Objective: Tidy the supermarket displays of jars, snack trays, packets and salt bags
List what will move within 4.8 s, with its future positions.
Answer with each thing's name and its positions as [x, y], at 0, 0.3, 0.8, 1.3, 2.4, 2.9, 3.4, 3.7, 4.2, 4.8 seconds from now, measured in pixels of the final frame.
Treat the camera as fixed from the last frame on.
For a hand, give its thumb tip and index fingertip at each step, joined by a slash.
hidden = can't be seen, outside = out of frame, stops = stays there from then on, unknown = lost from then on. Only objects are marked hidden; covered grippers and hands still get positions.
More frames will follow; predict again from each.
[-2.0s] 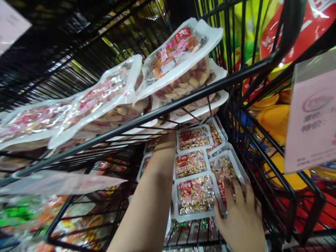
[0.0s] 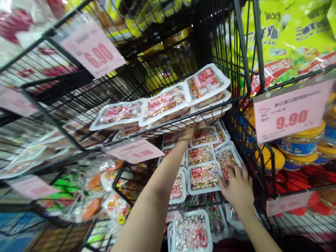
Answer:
white snack tray with red label: [190, 232] [190, 232] [190, 232] [190, 232] [190, 232] [190, 232] [190, 232] [190, 236] outside outside

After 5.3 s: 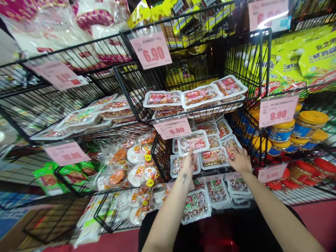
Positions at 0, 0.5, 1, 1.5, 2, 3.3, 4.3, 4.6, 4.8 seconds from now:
white snack tray with red label: [193, 143] [183, 144] stops
white tray of nuts with red label: [232, 148] [232, 148] [232, 148] [232, 148] [232, 148] [244, 141] [231, 147] [229, 146] [233, 147]
left hand: [193, 148]/[193, 148] [185, 148]/[178, 147] [195, 153]/[190, 143] [197, 167]/[182, 152] stops
right hand: [229, 157]/[232, 151] [229, 157]/[232, 151] [229, 157]/[232, 151] [230, 157]/[236, 147] [230, 156]/[236, 147] [248, 152]/[251, 148] [240, 147]/[240, 147] [228, 147]/[232, 144] [215, 160]/[218, 152]

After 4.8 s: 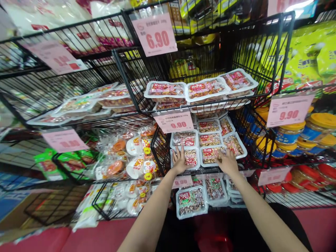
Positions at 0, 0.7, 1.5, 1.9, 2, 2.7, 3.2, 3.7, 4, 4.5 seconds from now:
white snack tray with pink-red label: [165, 90] [165, 90] [168, 87] [163, 72] [163, 71] [168, 88] [162, 89] stops
left hand: [194, 165]/[182, 147] [193, 165]/[184, 150] [161, 99]/[168, 88] [157, 86]/[159, 76] [156, 86]/[160, 76] [170, 101]/[175, 97] [205, 95]/[202, 100] [195, 84]/[192, 82] [193, 80]/[192, 78] [194, 81]/[192, 79]
right hand: [216, 158]/[219, 151] [217, 159]/[222, 151] [222, 157]/[223, 150] [222, 157]/[221, 152] [222, 157]/[221, 152] [222, 157]/[221, 155] [222, 157]/[221, 156] [222, 157]/[222, 158] stops

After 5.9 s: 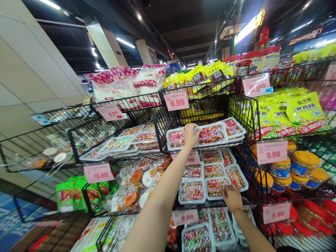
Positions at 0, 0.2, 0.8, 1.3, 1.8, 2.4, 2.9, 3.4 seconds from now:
white tray of pale nuts with red label: [217, 188] [217, 188] [217, 188] [217, 188] [217, 188] [219, 213] [202, 215] [194, 227]
left hand: [200, 129]/[198, 128] [201, 129]/[200, 125] [189, 125]/[189, 123] [174, 202]/[177, 197] [177, 242]/[183, 236] [211, 223]/[209, 210] [184, 220]/[188, 213] [175, 229]/[180, 221]
right hand: [225, 190]/[225, 191] [225, 190]/[225, 190] [225, 189]/[225, 191] [223, 189]/[228, 184] [226, 185]/[229, 184] [237, 210]/[241, 205] [220, 216]/[224, 206] [221, 224]/[221, 215]

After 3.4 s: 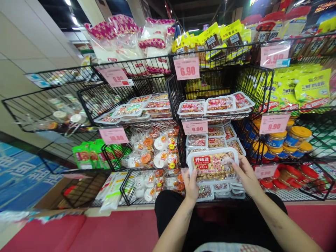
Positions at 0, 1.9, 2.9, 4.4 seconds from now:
white tray of brown snacks: [220, 104] [220, 104] [221, 104] [242, 120]
white tray of pale nuts with red label: [213, 165] hidden [220, 156] [220, 156]
left hand: [195, 169]/[196, 167] [177, 168]/[175, 159] [175, 165]/[175, 157] [180, 170]/[180, 161]

